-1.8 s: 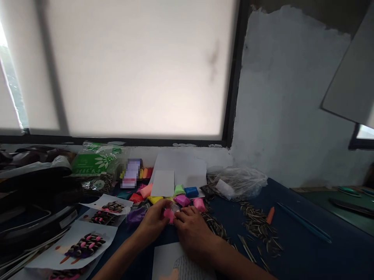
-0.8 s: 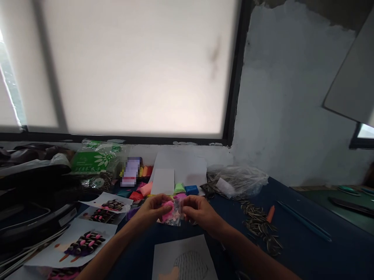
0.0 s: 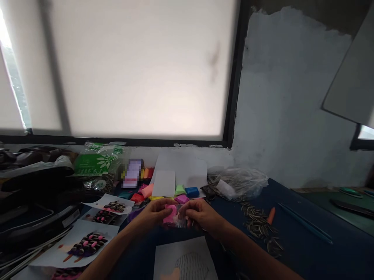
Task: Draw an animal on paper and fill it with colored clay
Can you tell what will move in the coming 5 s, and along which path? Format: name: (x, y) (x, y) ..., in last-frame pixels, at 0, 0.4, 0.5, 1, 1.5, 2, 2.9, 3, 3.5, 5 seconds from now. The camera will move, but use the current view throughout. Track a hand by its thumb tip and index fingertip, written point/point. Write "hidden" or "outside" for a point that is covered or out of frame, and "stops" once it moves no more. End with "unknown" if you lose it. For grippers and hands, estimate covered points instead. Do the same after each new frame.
left hand: (177, 208)/(179, 206) (178, 215)/(182, 204) (176, 215)/(181, 203) (174, 211)/(179, 200) (173, 210)/(176, 209) (174, 211)/(176, 210) (172, 216)/(175, 205) (171, 208)/(174, 203) (172, 206)/(174, 204) (180, 212)/(181, 213)
right hand: (182, 213)/(179, 215) (181, 208)/(183, 213) (180, 209)/(181, 214) (179, 211)/(182, 214) (180, 212)/(181, 217) (180, 213)/(182, 217) (183, 211)/(189, 211) (182, 209)/(190, 211) (178, 213)/(176, 208) (178, 219)/(179, 219)

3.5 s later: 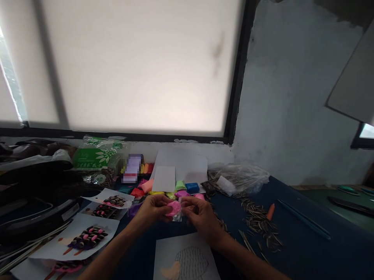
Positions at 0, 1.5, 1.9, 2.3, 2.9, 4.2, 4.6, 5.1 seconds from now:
clear plastic packet of pink clay: (175, 209) (176, 214) (175, 211) (175, 214) (179, 211) (179, 213) (177, 216) (176, 218)
lump of pink clay: hidden (184, 210) (184, 212) (188, 213) (191, 215) (190, 217) (193, 212) (192, 214)
left hand: (173, 201)/(174, 199) (181, 207)/(182, 209) (180, 207)/(182, 205) (181, 209)/(183, 208) (186, 206)/(186, 204) (186, 210)/(184, 215) (182, 209)/(182, 207) (184, 208)/(185, 209)
right hand: (179, 208)/(177, 203) (179, 214)/(179, 214) (177, 213)/(180, 217) (181, 215)/(181, 219) (182, 217)/(182, 216) (184, 217)/(180, 219) (187, 208)/(187, 216) (186, 215)/(183, 213)

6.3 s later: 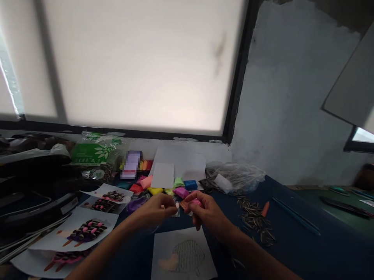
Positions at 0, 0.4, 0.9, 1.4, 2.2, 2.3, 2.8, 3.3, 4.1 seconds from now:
clear plastic packet of pink clay: (159, 222) (150, 237) (155, 238) (158, 233) (156, 237) (156, 238) (157, 235) (150, 239) (178, 224)
lump of pink clay: (195, 205) (194, 228) (192, 222) (187, 220) (185, 216) (186, 217) (189, 226) (188, 250) (188, 249)
left hand: (178, 213)/(178, 209) (175, 231)/(175, 223) (191, 224)/(187, 229) (191, 213)/(184, 221) (192, 228)/(181, 234) (192, 229)/(181, 235) (192, 222)/(185, 230) (181, 230)/(177, 233) (182, 215)/(189, 205)
right hand: (185, 200)/(184, 204) (190, 230)/(183, 223) (185, 223)/(188, 222) (183, 218)/(186, 225) (184, 216)/(181, 223) (184, 218)/(181, 222) (183, 215)/(187, 226) (187, 244)/(184, 245) (185, 221)/(184, 226)

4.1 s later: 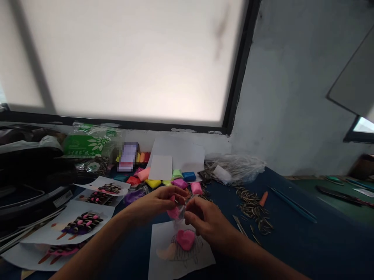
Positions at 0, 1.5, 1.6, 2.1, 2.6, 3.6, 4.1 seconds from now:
clear plastic packet of pink clay: (176, 215) (183, 200) (183, 200) (184, 203) (185, 201) (185, 204) (185, 206)
left hand: (181, 206)/(188, 196) (185, 203)/(181, 196) (186, 201)/(182, 196) (188, 202)/(182, 201) (190, 207)/(188, 198) (192, 207)/(187, 211) (187, 201)/(187, 200)
right hand: (184, 212)/(183, 218) (186, 203)/(182, 202) (187, 203)/(186, 204) (186, 206)/(192, 211) (190, 207)/(192, 209) (186, 201)/(180, 202) (183, 213)/(177, 208)

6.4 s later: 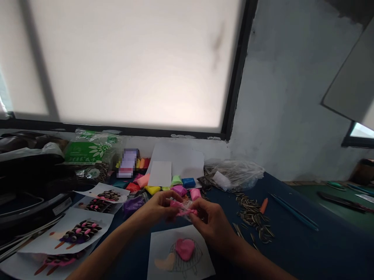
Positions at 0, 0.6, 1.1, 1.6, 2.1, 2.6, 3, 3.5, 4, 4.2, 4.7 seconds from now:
clear plastic packet of pink clay: (181, 208) (172, 202) (167, 207) (180, 202) (182, 208) (172, 223) (171, 223) (175, 220) (164, 210) (159, 210) (159, 210)
lump of pink clay: (185, 249) (185, 249) (185, 249) (185, 249) (185, 249) (185, 249) (185, 249) (185, 249) (184, 248) (182, 246) (189, 237)
left hand: (184, 212)/(182, 204) (177, 204)/(178, 200) (172, 205)/(169, 199) (181, 196)/(182, 194) (186, 208)/(182, 210) (192, 204)/(184, 209) (189, 201)/(182, 206) (188, 196)/(185, 200) (174, 203)/(174, 196) (181, 218)/(180, 212) (183, 227)/(182, 221)
right hand: (187, 214)/(186, 217) (194, 204)/(192, 204) (189, 221)/(190, 228) (190, 205)/(187, 214) (185, 206)/(195, 221) (182, 222)/(192, 234) (183, 220)/(198, 231) (185, 214)/(188, 230) (184, 255)/(184, 246) (185, 249)/(184, 247) (186, 243)/(189, 238)

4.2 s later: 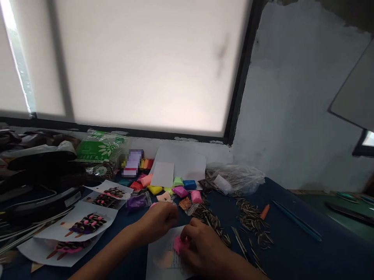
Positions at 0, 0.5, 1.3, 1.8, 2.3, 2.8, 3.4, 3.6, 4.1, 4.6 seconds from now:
lump of pink clay: (180, 245) (187, 236) (178, 233) (183, 243) (181, 241) (181, 243) (178, 241) (178, 236) (177, 237) (174, 244)
left hand: (180, 218)/(180, 212) (181, 227)/(181, 221) (183, 223)/(177, 229) (189, 234)/(189, 239) (188, 231)/(189, 240) (189, 236)/(183, 246) (184, 226)/(178, 241) (182, 221)/(178, 232) (189, 247)/(180, 251) (190, 256)/(183, 261)
right hand: (183, 248)/(182, 246) (184, 242)/(187, 237) (186, 214)/(186, 219) (182, 229)/(179, 237) (179, 237)/(176, 235) (174, 235)/(176, 239) (177, 234)/(177, 236) (179, 228)/(180, 236) (178, 227)/(178, 236) (175, 237)/(175, 243)

